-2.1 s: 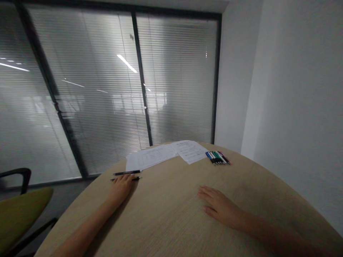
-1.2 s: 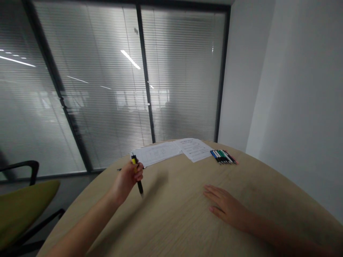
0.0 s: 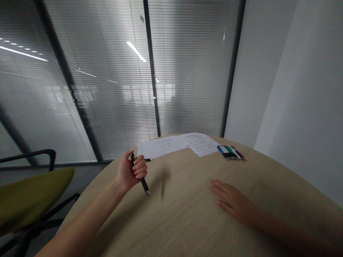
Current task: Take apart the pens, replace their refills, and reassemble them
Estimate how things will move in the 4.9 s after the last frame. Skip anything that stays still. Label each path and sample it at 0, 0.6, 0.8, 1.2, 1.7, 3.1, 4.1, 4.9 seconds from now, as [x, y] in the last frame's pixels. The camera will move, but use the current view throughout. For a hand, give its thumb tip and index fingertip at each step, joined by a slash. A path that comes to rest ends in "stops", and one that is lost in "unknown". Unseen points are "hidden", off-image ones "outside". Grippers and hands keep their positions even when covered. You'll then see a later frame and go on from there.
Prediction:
yellow pen barrel: [137, 168] [138, 167] [138, 166] [139, 169] [146, 171] [191, 164] [190, 167] [195, 168]
black rubber pen grip: [145, 185] [145, 187] [145, 186] [147, 188] [152, 189] [201, 163] [202, 166] [206, 166]
silver pen tip cone: [148, 193] [149, 196] [148, 195] [150, 196] [155, 198] hidden hidden hidden
left hand: [137, 152]/[132, 163] [139, 151]/[134, 163] [139, 150]/[134, 163] [141, 154]/[135, 164] [144, 151]/[144, 167] [188, 164]/[186, 165] [186, 164]/[181, 172] [190, 171]/[188, 172]
right hand: [217, 203]/[210, 188] [217, 202]/[210, 188] [217, 203]/[210, 189] [217, 202]/[209, 188] [217, 201]/[210, 189] [207, 162]/[206, 169] [208, 164]/[210, 173] [210, 160]/[215, 173]

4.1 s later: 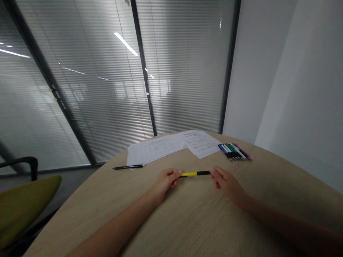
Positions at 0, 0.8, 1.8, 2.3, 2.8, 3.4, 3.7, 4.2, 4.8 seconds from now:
black rubber pen grip: [203, 173] [208, 172] stops
left hand: [184, 171]/[178, 181] [189, 180]/[187, 180] [182, 170]/[183, 181] [184, 173]/[183, 179] [187, 182]/[185, 168] [186, 174]/[186, 184] [187, 180]/[185, 174] [184, 173]/[185, 182] [186, 175]/[183, 187]

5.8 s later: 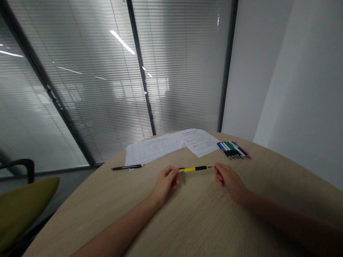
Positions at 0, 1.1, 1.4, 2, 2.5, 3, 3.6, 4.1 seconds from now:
yellow pen barrel: [188, 170] [183, 165] [185, 167] [188, 170] [179, 164] [194, 181] [207, 202] [205, 206]
black rubber pen grip: [200, 168] [195, 162] [197, 164] [201, 169] [191, 162] [208, 185] [223, 204] [224, 207]
thin black pen refill: [210, 167] [204, 160] [206, 162] [212, 168] [210, 160] [212, 154] [206, 162] [201, 174]
left hand: [179, 168]/[178, 177] [174, 165]/[173, 174] [176, 166]/[175, 175] [179, 168]/[177, 177] [170, 163]/[170, 172] [184, 173]/[182, 181] [197, 196]/[197, 195] [185, 178]/[186, 181]
right hand: [214, 164]/[216, 174] [224, 176]/[221, 180] [224, 176]/[218, 175] [213, 169]/[211, 170] [219, 161]/[219, 165] [223, 156]/[223, 161] [218, 162]/[218, 166] [213, 172]/[213, 176]

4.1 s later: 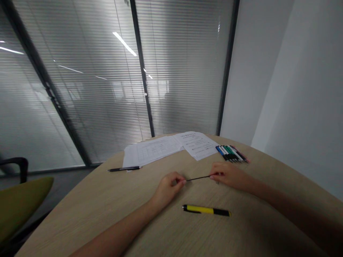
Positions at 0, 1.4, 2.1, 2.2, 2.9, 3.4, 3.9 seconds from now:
yellow pen barrel: [203, 210] [203, 210] [202, 204] [203, 200] [183, 165] [161, 156] [160, 158]
black rubber pen grip: [221, 212] [221, 212] [219, 205] [220, 200] [220, 174] [194, 184] [177, 175]
thin black pen refill: [199, 178] [192, 177] [189, 179] stops
left hand: [184, 181]/[184, 184] [186, 190]/[189, 189] [199, 211]/[194, 205] [198, 206]/[193, 201] [177, 173]/[175, 174] [161, 164]/[162, 164] [159, 166]/[161, 167]
right hand: [211, 176]/[211, 180] [217, 173]/[212, 174] [227, 207]/[224, 208] [228, 201]/[226, 202] [225, 177]/[218, 177] [196, 186]/[191, 182] [179, 177]/[175, 173]

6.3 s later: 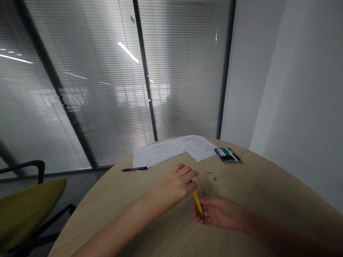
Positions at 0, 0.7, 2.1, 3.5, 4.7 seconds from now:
yellow pen barrel: [197, 199] [198, 192] [156, 174] [166, 198] [167, 187]
left hand: [195, 186]/[194, 187] [192, 179]/[194, 179] [159, 184]/[156, 184] [156, 189]/[163, 191] [155, 193]/[159, 190]
right hand: [200, 202]/[195, 209] [200, 201]/[198, 210] [173, 179]/[171, 182] [205, 202]/[195, 198] [185, 190]/[179, 192]

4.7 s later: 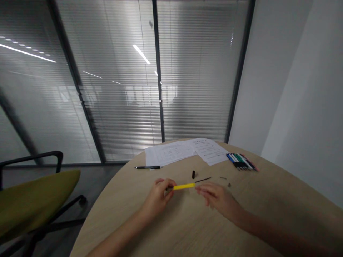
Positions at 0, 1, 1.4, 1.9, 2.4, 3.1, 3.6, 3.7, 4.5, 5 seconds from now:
yellow pen barrel: [182, 187] [202, 213] [204, 213] [207, 216] [202, 205] [182, 189] [188, 201] [187, 201] [186, 204] [187, 200]
thin black pen refill: [203, 179] [203, 179] [203, 179] [203, 179] [203, 179] [203, 179] [203, 179] [201, 180] [207, 191] [220, 202]
left hand: [171, 191]/[175, 189] [188, 210]/[193, 211] [189, 212]/[195, 212] [193, 216]/[199, 217] [191, 212]/[195, 209] [182, 197]/[182, 196] [179, 199]/[184, 199] stops
right hand: [200, 192]/[194, 193] [223, 220]/[222, 223] [222, 218]/[216, 214] [225, 218]/[213, 207] [228, 219]/[214, 199] [224, 229]/[207, 217] [205, 176]/[198, 174] [206, 177]/[201, 178] [216, 192]/[212, 194] [224, 204]/[216, 207]

